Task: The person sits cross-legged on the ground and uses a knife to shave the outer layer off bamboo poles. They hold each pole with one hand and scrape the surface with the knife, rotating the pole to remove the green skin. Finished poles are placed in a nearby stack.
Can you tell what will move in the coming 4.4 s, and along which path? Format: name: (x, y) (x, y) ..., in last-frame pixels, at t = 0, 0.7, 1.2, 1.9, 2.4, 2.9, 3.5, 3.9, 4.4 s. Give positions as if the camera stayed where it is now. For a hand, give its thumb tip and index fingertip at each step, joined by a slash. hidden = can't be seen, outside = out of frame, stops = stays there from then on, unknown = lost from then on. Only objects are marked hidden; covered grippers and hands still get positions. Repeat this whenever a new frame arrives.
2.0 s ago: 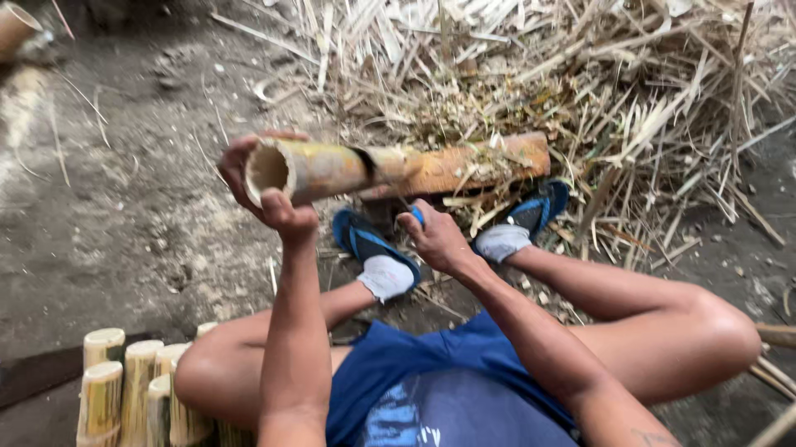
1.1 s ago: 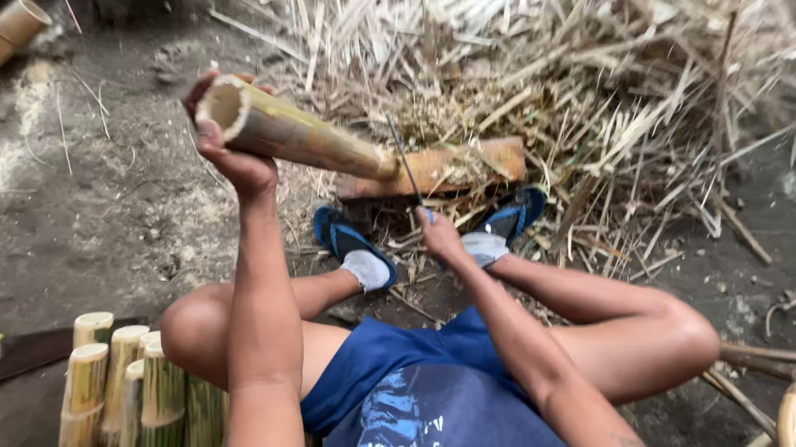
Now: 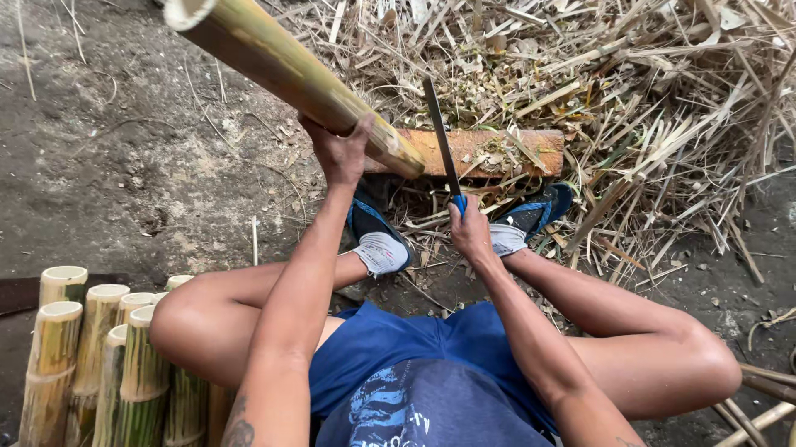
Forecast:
hollow yellow-green bamboo pole: (311, 87) (285, 90) (286, 103) (283, 104) (285, 108) (281, 107) (284, 98) stops
long knife with blue handle: (443, 143) (419, 104) (426, 107) (417, 91) (418, 92) (438, 144) (425, 121) (413, 116) (413, 120)
left hand: (372, 117)/(305, 93) (351, 119)/(295, 91) (348, 124)/(300, 100) (347, 132)/(313, 106) (352, 137)/(319, 113) (348, 127)/(304, 100) (348, 122)/(305, 95) (351, 125)/(325, 99) (350, 133)/(342, 108)
right hand: (453, 206)/(462, 197) (437, 180)/(445, 173) (441, 181)/(450, 176) (439, 173)/(448, 167) (442, 172)/(452, 169) (446, 202)/(458, 197) (437, 173)/(447, 171) stops

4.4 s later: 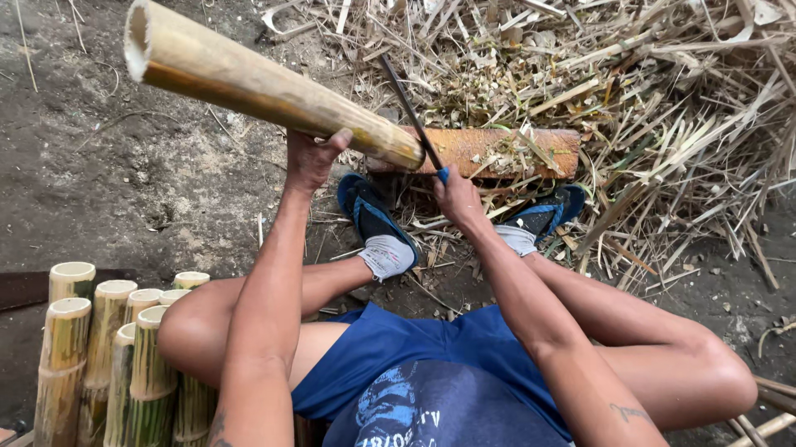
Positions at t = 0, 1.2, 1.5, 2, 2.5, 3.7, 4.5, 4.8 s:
hollow yellow-green bamboo pole: (284, 98) (294, 115) (294, 113) (290, 114) (288, 114) (285, 116) (291, 113) (284, 114)
long knife with blue handle: (415, 120) (433, 85) (419, 80) (438, 76) (432, 77) (427, 95) (422, 131) (429, 138)
left hand: (350, 138)/(342, 111) (351, 131)/(296, 112) (358, 135)/(301, 109) (351, 136)/(332, 118) (350, 138)/(326, 117) (347, 140)/(310, 114) (351, 148)/(332, 113) (343, 132)/(280, 105)
right hand: (437, 174)/(448, 171) (444, 171)/(453, 166) (438, 161)/(445, 158) (449, 164)/(459, 162) (448, 169)/(459, 164) (445, 174)/(453, 174) (446, 180)/(456, 181) (441, 194)/(452, 190)

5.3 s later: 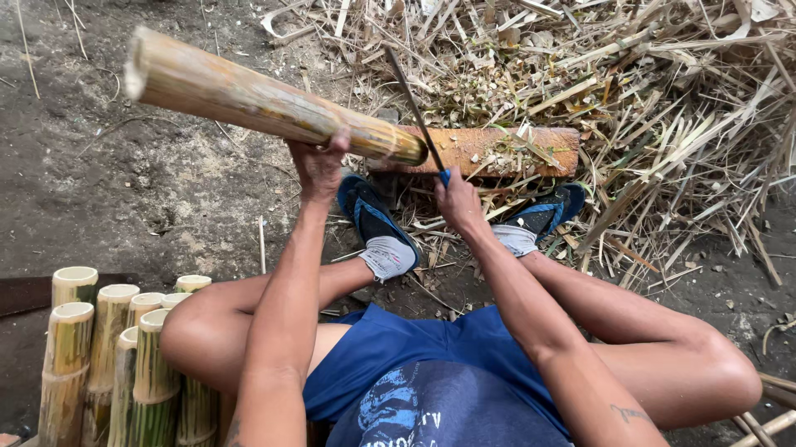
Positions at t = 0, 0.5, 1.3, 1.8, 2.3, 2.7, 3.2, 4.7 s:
hollow yellow-green bamboo pole: (284, 110) (288, 105) (303, 118) (302, 111) (303, 119) (304, 116) (297, 117) (305, 108)
long knife with blue handle: (417, 114) (423, 129) (434, 139) (437, 111) (433, 115) (445, 94) (439, 133) (426, 136)
left hand: (348, 136)/(305, 105) (349, 127)/(303, 101) (353, 135)/(287, 109) (360, 137)/(308, 107) (361, 142)/(307, 114) (361, 143)/(323, 109) (353, 138)/(292, 105) (354, 141)/(323, 106)
right hand: (438, 171)/(446, 172) (440, 174)/(450, 175) (445, 196)/(457, 194) (454, 178)/(462, 174) (451, 184)/(462, 177) (458, 177)/(469, 172) (449, 194)/(459, 187) (447, 184)/(458, 183)

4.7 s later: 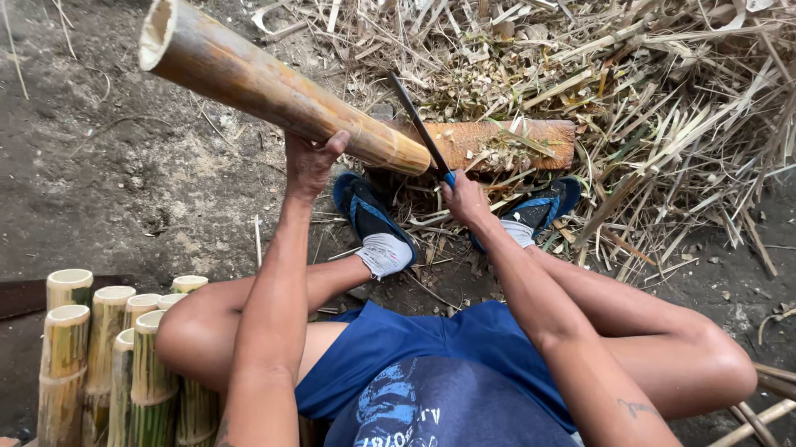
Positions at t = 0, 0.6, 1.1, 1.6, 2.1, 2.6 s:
long knife with blue handle: (422, 130) (438, 88) (429, 84) (441, 88) (430, 131) (420, 115)
left hand: (347, 137)/(315, 102) (349, 134)/(316, 110) (348, 135)/(306, 111) (350, 143)/(327, 115) (350, 139)/(327, 109) (352, 128)/(317, 103)
right hand: (443, 178)/(454, 177) (445, 165)/(457, 158) (442, 163)/(453, 159) (450, 161)/(460, 155) (442, 192)/(453, 189) (440, 171)/(449, 169)

